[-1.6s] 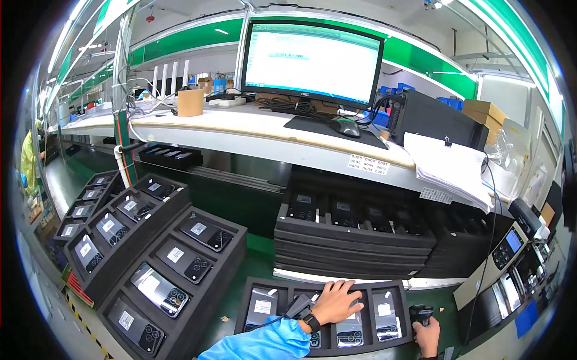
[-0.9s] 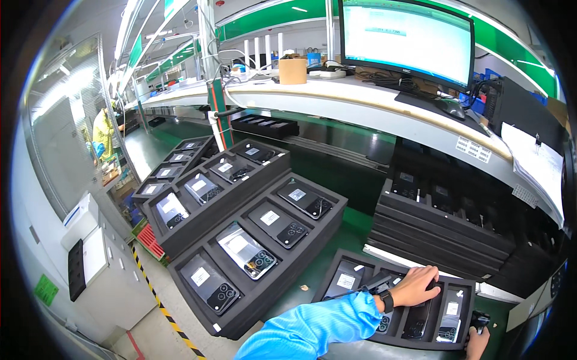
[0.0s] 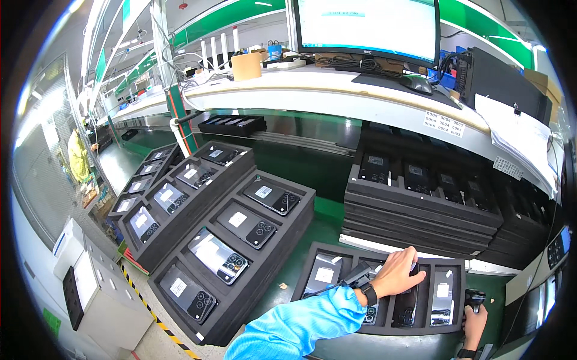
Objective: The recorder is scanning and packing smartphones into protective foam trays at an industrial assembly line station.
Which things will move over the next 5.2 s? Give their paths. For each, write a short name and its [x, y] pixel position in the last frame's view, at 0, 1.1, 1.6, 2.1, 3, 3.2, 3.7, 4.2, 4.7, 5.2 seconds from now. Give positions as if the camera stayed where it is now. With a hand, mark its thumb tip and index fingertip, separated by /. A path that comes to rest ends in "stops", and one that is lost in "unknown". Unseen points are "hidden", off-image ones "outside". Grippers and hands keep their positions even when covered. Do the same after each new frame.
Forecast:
black handheld barcode scanner: [474, 301] [473, 306] [471, 304] [471, 304] [471, 304] [472, 308] [410, 307] [410, 306] [474, 301] [476, 298]
white printed label: hidden hidden hidden [493, 309] [420, 314] stops
left hand: [422, 273]/[413, 260] [418, 277]/[407, 265] [407, 270]/[400, 258] [413, 270]/[409, 255] [413, 280]/[416, 266] [411, 283]/[417, 267] [378, 259]/[377, 250] [384, 268]/[381, 255] [384, 271]/[380, 254] [387, 261]/[383, 258]
right hand: [468, 309]/[470, 309] [466, 308]/[478, 301] [548, 279]/[544, 280] [476, 315]/[471, 312] [457, 317]/[471, 306] [465, 322]/[481, 311] [406, 309]/[399, 303] [403, 318]/[400, 323] [467, 310]/[470, 307] [469, 302]/[471, 303]

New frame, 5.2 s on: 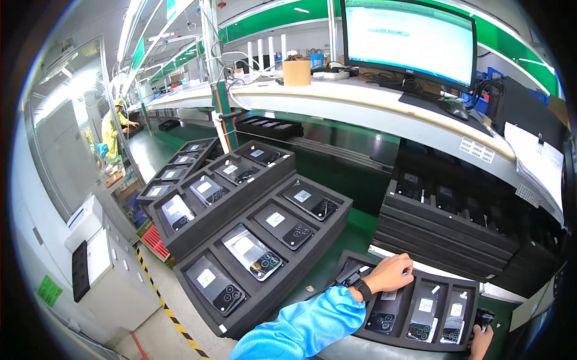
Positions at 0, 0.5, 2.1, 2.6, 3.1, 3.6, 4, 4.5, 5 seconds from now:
dark smartphone with white sticker: [385, 309] [387, 308] [387, 308] [394, 308] [389, 307] [379, 303] [376, 303] [375, 303] [383, 309]
white printed label: hidden hidden hidden hidden hidden [409, 318] [393, 314] [386, 320] [397, 320]
left hand: [409, 276]/[405, 272] [409, 277]/[403, 272] [409, 278]/[402, 274] [416, 278]/[415, 267] [413, 273]/[415, 259] [396, 267]/[409, 255] [393, 267]/[407, 255] [393, 267]/[408, 254] [405, 279]/[406, 266]

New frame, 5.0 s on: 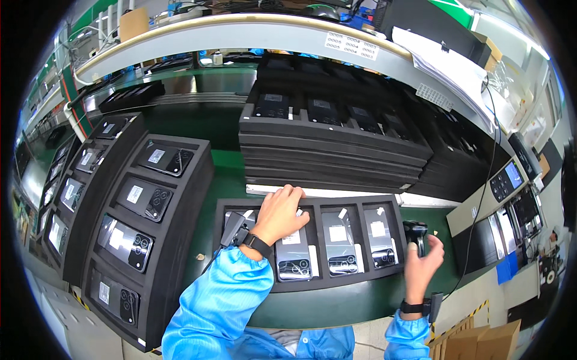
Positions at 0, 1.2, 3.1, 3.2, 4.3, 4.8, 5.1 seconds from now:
black handheld barcode scanner: [417, 237] [314, 256] [434, 247] stops
dark smartphone with white sticker: hidden [233, 255] [272, 247] [275, 247] [282, 244] [281, 246] [272, 243]
left hand: [303, 212]/[299, 197] [251, 211]/[247, 198] [242, 206]/[240, 206] [245, 205]/[242, 205] [247, 202]/[242, 200] [247, 202]/[241, 200] [241, 200]/[236, 200]
right hand: [415, 246]/[429, 238] [303, 269]/[306, 252] [399, 254]/[407, 240] [401, 253]/[409, 240] [401, 251]/[410, 239] [402, 249]/[411, 240] [460, 232]/[465, 229]

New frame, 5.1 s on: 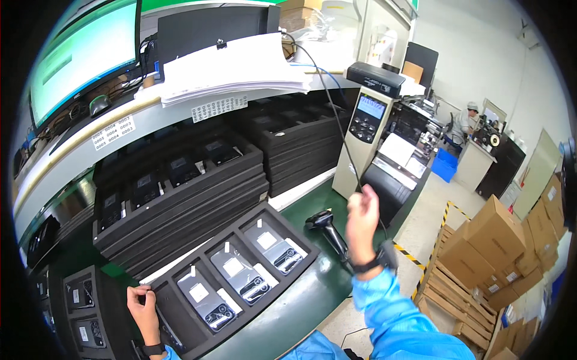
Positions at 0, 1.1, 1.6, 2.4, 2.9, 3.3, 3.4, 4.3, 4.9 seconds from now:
black foam tray with four phones: [227, 283] [227, 283] [227, 283] [227, 283] [229, 281] [224, 288] [210, 286] [164, 180] [166, 171]
dark smartphone with white sticker: [166, 326] [143, 336] [135, 343] [151, 333] stops
white printed label: [397, 149] [174, 320] [165, 347] [176, 338] [176, 338] [176, 338] [176, 338] hidden hidden
left hand: [149, 293]/[145, 295] [161, 284]/[155, 284] [155, 287]/[152, 286] [170, 292]/[151, 276] [177, 337]/[156, 326] [154, 348]/[141, 330] [135, 352]/[123, 339] [86, 228]/[87, 226] [88, 226]/[94, 225]
right hand: [354, 197]/[361, 188] [218, 326]/[218, 322] [210, 329]/[221, 328] [302, 266]/[307, 256] [310, 247]/[322, 235] [315, 229]/[314, 236] [328, 221]/[324, 225] [239, 167]/[257, 140] [235, 172]/[257, 142]

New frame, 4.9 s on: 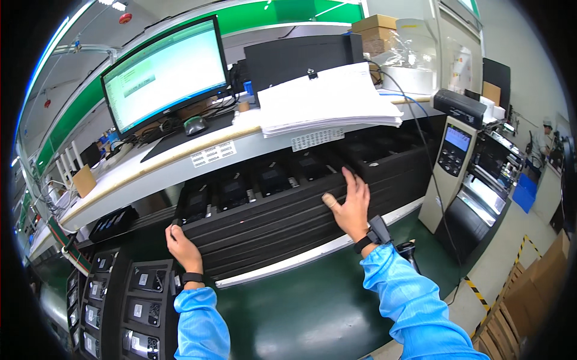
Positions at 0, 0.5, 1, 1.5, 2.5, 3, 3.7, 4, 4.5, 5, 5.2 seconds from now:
black foam tray with four phones: [260, 191] [242, 190] stops
black foam tray with four phones: [143, 327] [143, 327] [143, 327] [143, 327] [143, 327] [142, 326] [143, 336] [150, 343] outside [327, 328] [322, 319]
left hand: [173, 226]/[179, 225] [218, 275]/[203, 265] [273, 292]/[270, 288] [280, 295]/[281, 292] outside outside outside outside unknown
right hand: [325, 197]/[347, 170] [333, 244]/[339, 232] [283, 290]/[284, 290] [283, 294]/[282, 291] [286, 286]/[286, 288] [284, 286]/[283, 288] [287, 285]/[287, 287] [281, 286]/[280, 285] [296, 316]/[283, 314] [447, 279]/[431, 279] [444, 271]/[426, 272]

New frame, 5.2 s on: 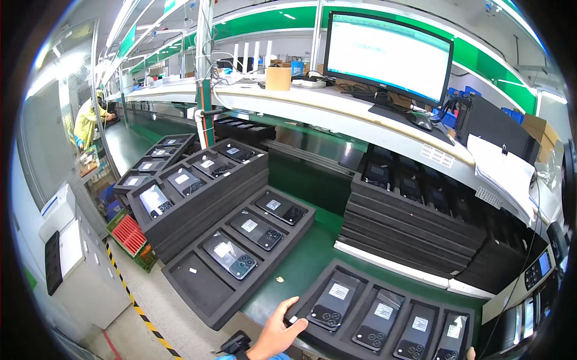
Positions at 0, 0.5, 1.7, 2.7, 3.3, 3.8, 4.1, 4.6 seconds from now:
black handheld barcode scanner: [462, 325] [462, 325] [462, 325] [461, 331] [459, 321] [457, 310] [460, 317] [460, 316]
black foam tray with four phones: [392, 324] [373, 306] stops
left hand: [299, 319]/[300, 304] [147, 238]/[140, 228] [125, 203]/[130, 203] outside unknown
right hand: [473, 351]/[462, 344] [443, 326]/[447, 319] [219, 298]/[249, 288] [454, 347]/[465, 339] [413, 346]/[445, 335] [453, 321]/[464, 310] [455, 334]/[469, 321] [454, 331]/[467, 325]

